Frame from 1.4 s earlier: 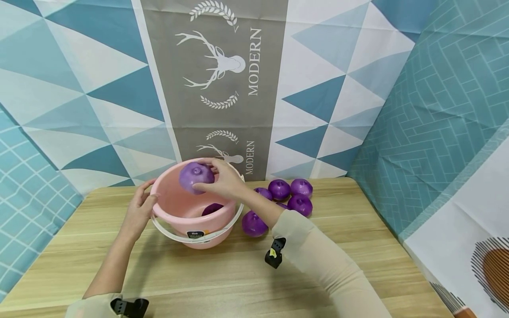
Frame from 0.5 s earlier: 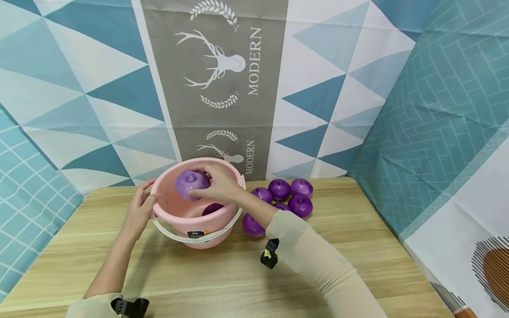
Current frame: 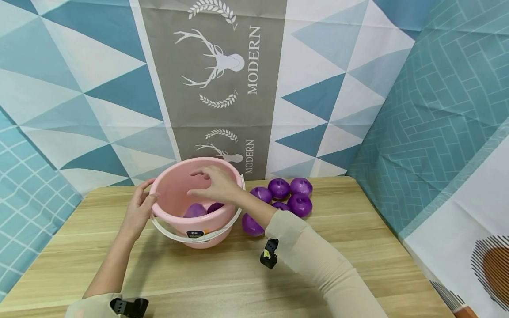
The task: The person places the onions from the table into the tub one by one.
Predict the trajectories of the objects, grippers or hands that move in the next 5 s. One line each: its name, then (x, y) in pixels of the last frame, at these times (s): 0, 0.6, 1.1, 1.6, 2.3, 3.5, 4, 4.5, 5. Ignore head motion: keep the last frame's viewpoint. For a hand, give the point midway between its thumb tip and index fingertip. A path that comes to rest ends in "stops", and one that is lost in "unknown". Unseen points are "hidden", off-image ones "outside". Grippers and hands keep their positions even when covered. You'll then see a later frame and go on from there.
right hand: (183, 185) (195, 171) (214, 162) (231, 162) (248, 166) (269, 178) (280, 184) (290, 189) (298, 193)

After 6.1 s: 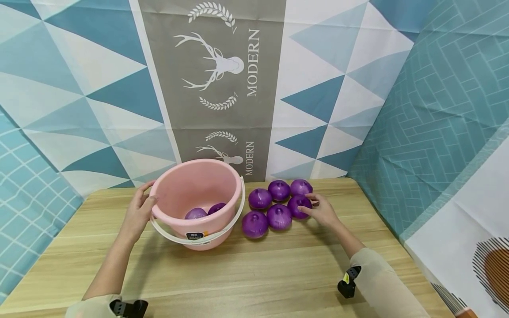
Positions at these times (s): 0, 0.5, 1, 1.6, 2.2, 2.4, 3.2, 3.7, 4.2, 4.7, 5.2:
dark purple onion: (300, 207) (300, 206) (300, 206) (302, 204) (307, 200) (307, 199) (304, 193) (302, 189) (299, 185) (291, 183) (287, 181)
right hand: (299, 202) (298, 204) (298, 203) (301, 201) (305, 196) (305, 196) (302, 190) (302, 185) (298, 182) (291, 180) (286, 178)

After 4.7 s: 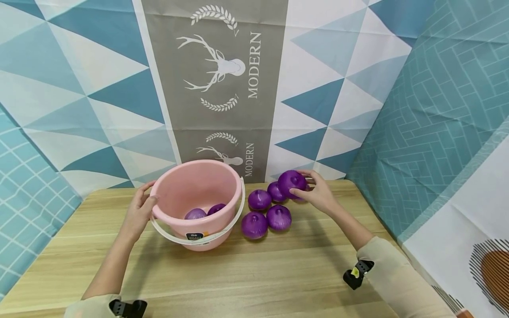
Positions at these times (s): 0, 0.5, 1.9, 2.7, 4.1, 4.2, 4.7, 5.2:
dark purple onion: (292, 184) (288, 182) (274, 177) (263, 172) (238, 173) (237, 173) (231, 174) (225, 176)
right hand: (290, 181) (286, 179) (272, 173) (261, 168) (235, 169) (234, 169) (228, 170) (221, 171)

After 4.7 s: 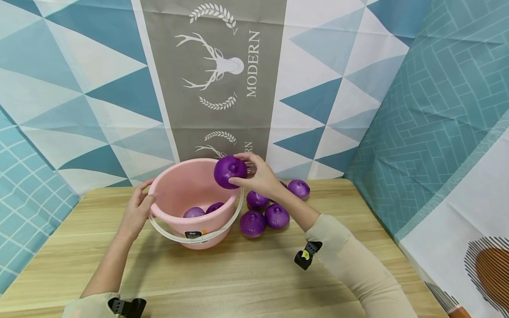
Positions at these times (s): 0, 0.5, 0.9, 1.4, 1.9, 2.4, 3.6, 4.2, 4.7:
dark purple onion: (230, 172) (223, 174) (217, 175) (210, 176) (204, 177) (198, 178) (190, 181) (191, 184) (214, 208)
right hand: (227, 168) (220, 170) (213, 171) (205, 172) (199, 173) (192, 174) (183, 177) stops

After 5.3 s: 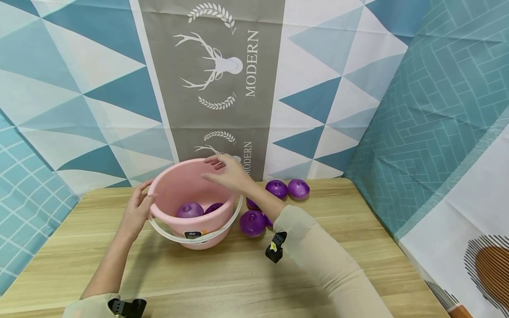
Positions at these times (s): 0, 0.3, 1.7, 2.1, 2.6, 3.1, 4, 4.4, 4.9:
right hand: (197, 169) (206, 164) (244, 170) (252, 174) (262, 182) (270, 190) (276, 205) (277, 208) (275, 212)

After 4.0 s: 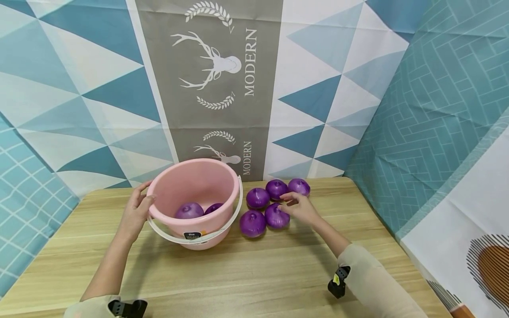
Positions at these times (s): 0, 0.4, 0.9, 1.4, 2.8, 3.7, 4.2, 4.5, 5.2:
purple onion: (277, 216) (277, 216) (277, 216) (277, 216) (282, 210) (281, 204) (279, 201) (278, 200) (276, 194)
right hand: (276, 204) (277, 208) (275, 212) (274, 213) (281, 206) (280, 199) (279, 196) (277, 194) (274, 189)

